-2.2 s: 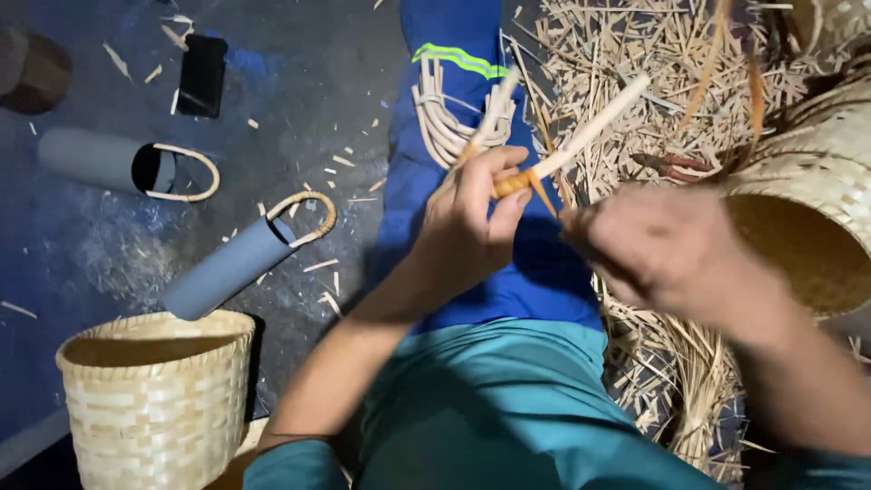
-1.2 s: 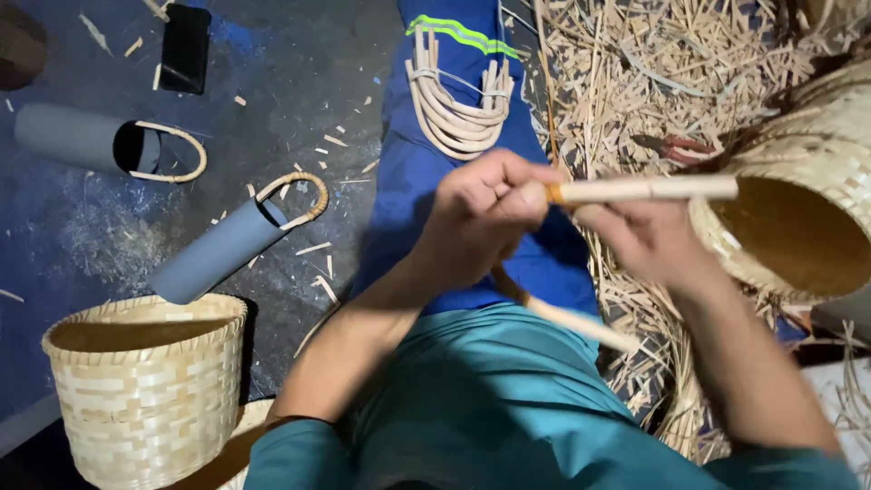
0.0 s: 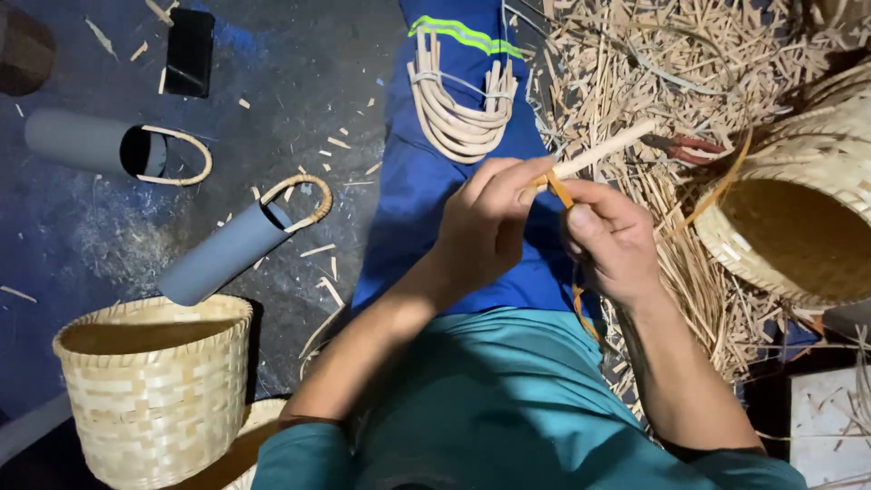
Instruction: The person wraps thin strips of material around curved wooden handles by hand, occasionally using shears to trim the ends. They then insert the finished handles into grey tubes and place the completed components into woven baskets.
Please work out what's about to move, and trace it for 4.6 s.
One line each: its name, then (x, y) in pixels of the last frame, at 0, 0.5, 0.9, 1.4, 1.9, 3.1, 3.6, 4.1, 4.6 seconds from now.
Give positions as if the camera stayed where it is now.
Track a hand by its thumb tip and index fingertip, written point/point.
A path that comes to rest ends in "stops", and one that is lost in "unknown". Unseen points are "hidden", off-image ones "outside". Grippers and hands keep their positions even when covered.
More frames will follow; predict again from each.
U-shaped wooden handle with orange wrapping: (528, 188) (528, 208) (519, 205) (522, 193) (432, 189) (474, 194) (481, 198) (472, 198) (476, 207)
thin orange wrapping strip: (563, 197) (567, 228) (573, 266) (558, 209) (509, 255) (577, 163) (592, 197) (603, 222) (581, 194)
left hand: (529, 188)/(542, 160) (535, 214)/(538, 181) (542, 218)/(546, 205) (527, 201)/(540, 173) (418, 161)/(428, 148) (479, 153)/(492, 144) (491, 158)/(502, 157) (477, 163)/(484, 177) (490, 166)/(496, 179)
right hand: (576, 214)/(560, 191) (570, 220)/(567, 186) (568, 234)/(568, 201) (562, 217)/(555, 193) (785, 134)/(775, 123) (587, 245)/(595, 248) (621, 257)/(658, 238) (582, 234)/(591, 233) (638, 244)/(670, 218)

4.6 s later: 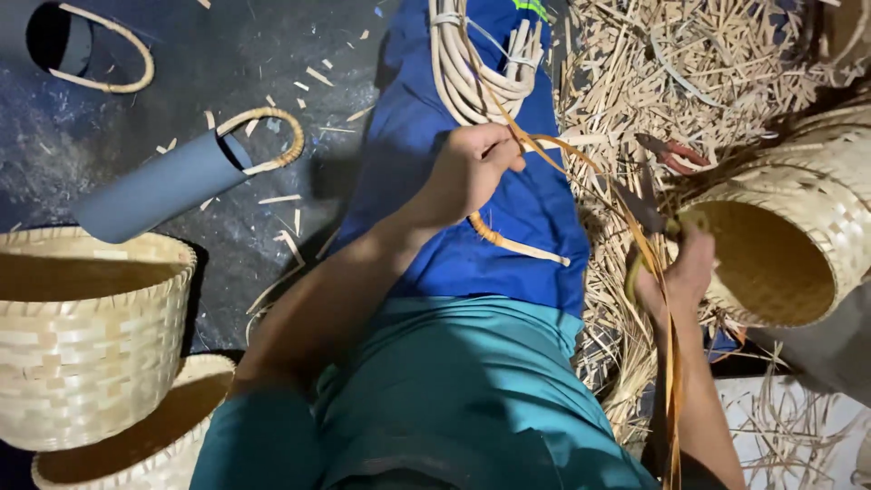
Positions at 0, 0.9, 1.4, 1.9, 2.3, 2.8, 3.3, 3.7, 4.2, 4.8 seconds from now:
U-shaped wooden handle with orange wrapping: (490, 193) (488, 205) (459, 193) (458, 193) (419, 193) (485, 238) (475, 218) (482, 223) (474, 221) (473, 223)
thin orange wrapping strip: (612, 197) (521, 144) (470, 119) (462, 133) (418, 132) (526, 195) (547, 151) (547, 145) (524, 200) (511, 189)
shears with yellow-green handles: (656, 231) (604, 194) hidden hidden hidden hidden hidden hidden hidden hidden
left hand: (514, 149)/(516, 164) (510, 154)/(523, 154) (483, 139)/(487, 159) (459, 137)/(467, 140) (413, 149)/(428, 144) (483, 197)/(495, 183) (510, 171)/(506, 171) (513, 184)/(515, 182) (506, 180)/(509, 180) (501, 181)/(509, 182)
right hand: (640, 249)/(677, 227) (589, 204)/(615, 182) (582, 237)/(595, 235) (566, 182)/(575, 165) (772, 52)/(753, 76) (541, 202)/(549, 163) (550, 148)/(558, 139) (548, 144)/(556, 127) (537, 193)/(538, 178) (524, 182)/(540, 179)

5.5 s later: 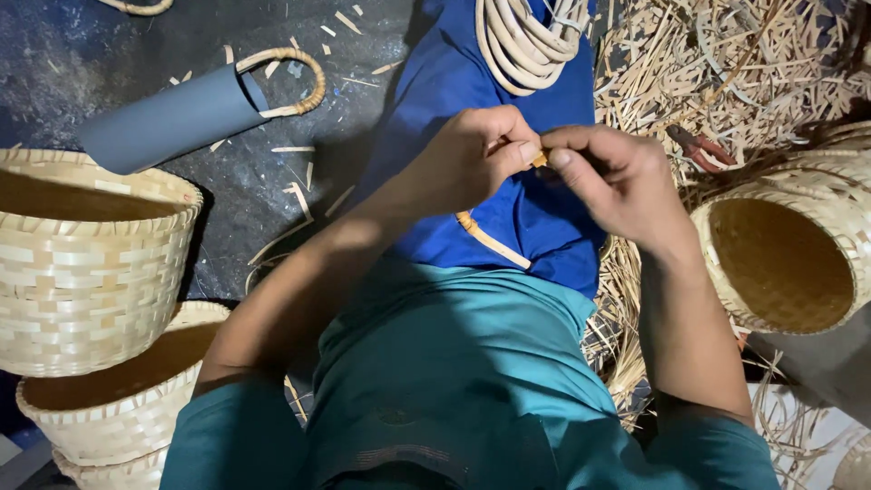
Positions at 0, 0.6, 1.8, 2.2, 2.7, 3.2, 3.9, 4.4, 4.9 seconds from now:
U-shaped wooden handle with orange wrapping: (493, 196) (493, 199) (499, 204) (501, 206) (502, 205) (500, 205) (499, 206) (497, 206) (518, 206)
thin orange wrapping strip: (540, 159) (543, 166) (561, 178) (566, 180) (554, 179) (556, 178) (558, 178) (551, 175) (558, 178)
left hand: (531, 150)/(529, 153) (543, 150)/(541, 159) (543, 157)/(551, 165) (549, 160)/(557, 168) (553, 159)/(554, 172) (552, 161)/(553, 170) (552, 160)/(550, 173) (549, 160)/(545, 171) (552, 168)/(549, 173)
right hand: (557, 157)/(551, 142) (563, 159)/(562, 150) (591, 190)/(570, 171) (582, 175)/(584, 170) (565, 181)/(566, 166) (570, 169)/(572, 171) (581, 182)/(573, 164) (547, 183)/(562, 177) (584, 180)/(584, 176)

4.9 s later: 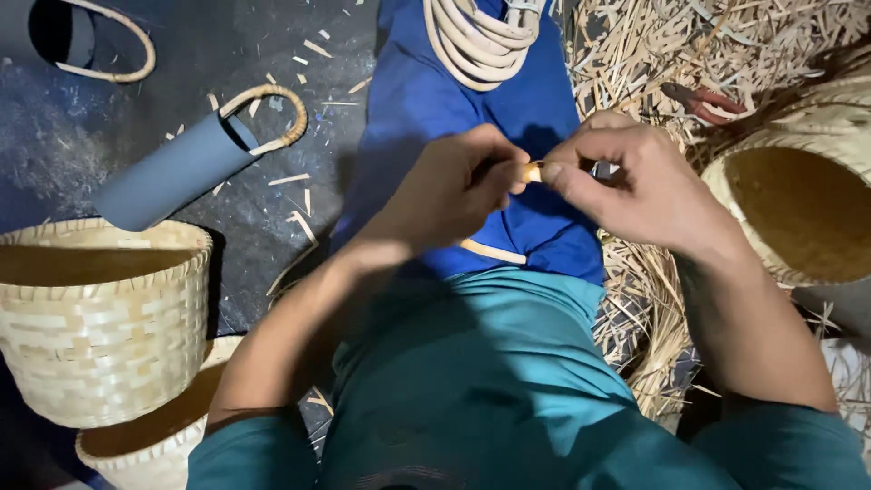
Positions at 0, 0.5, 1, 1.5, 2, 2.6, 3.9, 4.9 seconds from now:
U-shaped wooden handle with orange wrapping: (493, 207) (494, 209) (479, 208) (477, 207) (493, 209) (484, 230) (510, 212) (477, 220)
thin orange wrapping strip: (528, 173) (536, 172) (520, 167) (520, 170) (523, 177) (526, 199) (536, 195) (503, 190)
left hand: (519, 165)/(519, 170) (524, 173)/(537, 172) (502, 158)/(517, 166) (499, 165)/(517, 160) (514, 175)/(517, 173) (514, 191)/(529, 202) (520, 197)/(518, 186) (498, 199)/(488, 198)
right hand: (554, 171)/(556, 166) (538, 174)/(542, 162) (514, 204)/(515, 181) (507, 209)/(512, 180) (527, 195)/(538, 170) (545, 213)/(545, 220) (544, 220)/(551, 189) (505, 210)/(509, 205)

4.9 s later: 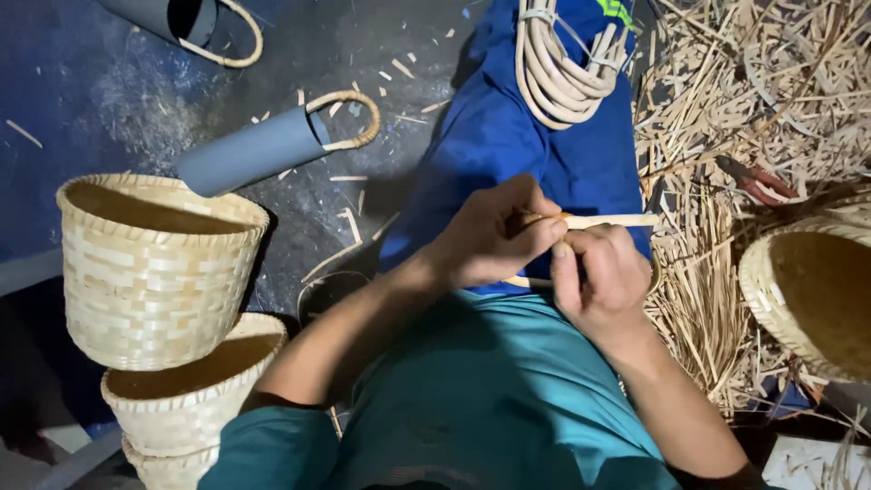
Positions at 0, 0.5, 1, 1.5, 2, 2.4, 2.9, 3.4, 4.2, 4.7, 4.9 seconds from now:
U-shaped wooden handle with orange wrapping: (531, 245) (579, 200) (605, 215) (562, 249) (529, 271) (530, 290) (550, 330) (563, 329) (583, 285) (653, 222) (655, 222)
thin orange wrapping strip: (561, 220) (601, 174) (626, 203) hidden hidden hidden hidden hidden hidden (676, 223) (690, 221)
left hand: (555, 228)/(545, 225) (592, 202)/(578, 188) (603, 242)/(615, 222) (506, 292)/(553, 264) (465, 323)/(511, 291) (469, 329)/(506, 323) (514, 345)/(535, 343) (533, 368)/(536, 356) (581, 297)/(612, 276) (684, 254)/(695, 203) (697, 246)/(714, 191)
right hand: (559, 239)/(565, 235) (589, 257)/(605, 204) (629, 227)/(620, 207) (531, 293)/(537, 279) (500, 322)/(509, 298) (506, 342)/(526, 328) (552, 371)/(568, 369) (533, 382)/(551, 375) (595, 337)/(594, 340) (719, 211)/(670, 200) (774, 161)/(725, 155)

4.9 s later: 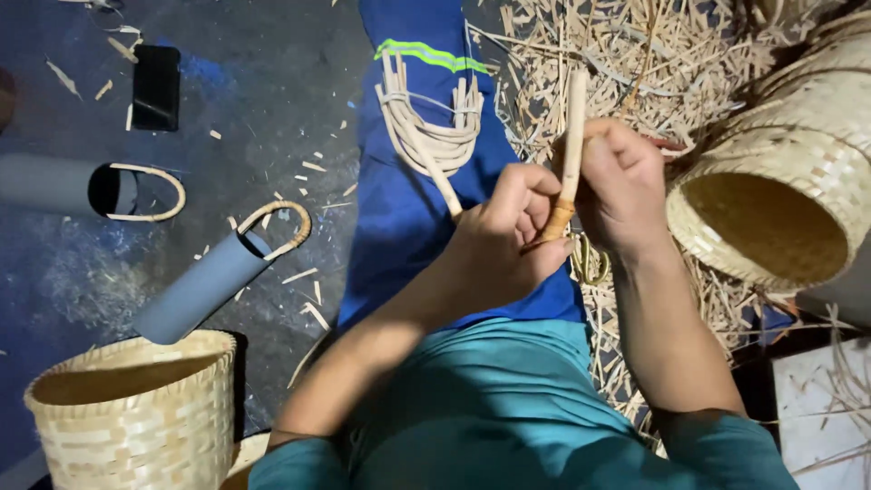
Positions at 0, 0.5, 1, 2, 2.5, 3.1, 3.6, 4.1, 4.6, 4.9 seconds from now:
U-shaped wooden handle with orange wrapping: (524, 231) (529, 235) (525, 240) (410, 262) (393, 292) (398, 290) (412, 222) (381, 188) (403, 157) (427, 139)
thin orange wrapping strip: (559, 218) (553, 228) (547, 233) hidden hidden hidden (406, 222) (369, 184) (391, 148) (424, 148)
shears with yellow-green handles: (588, 256) (588, 256) (588, 256) (588, 256) (588, 256) (588, 256) (588, 256) (584, 236) (617, 248) (643, 265)
left hand: (567, 237)/(552, 191) (569, 252)/(549, 223) (563, 255)/(542, 222) (390, 265)/(384, 246) (346, 227)/(354, 276) (371, 248)/(374, 269) (361, 239)/(369, 227) (330, 218)/(325, 192) (348, 187)/(342, 158) (396, 184)/(372, 158)
right hand: (600, 146)/(571, 153) (581, 152)/(571, 172) (566, 160)/(562, 180) (395, 301)/(398, 286) (374, 326)/(381, 317) (397, 308)/(420, 312) (575, 209)/(588, 222) (579, 270)/(604, 255) (597, 274)/(614, 276) (596, 289)/(629, 255)

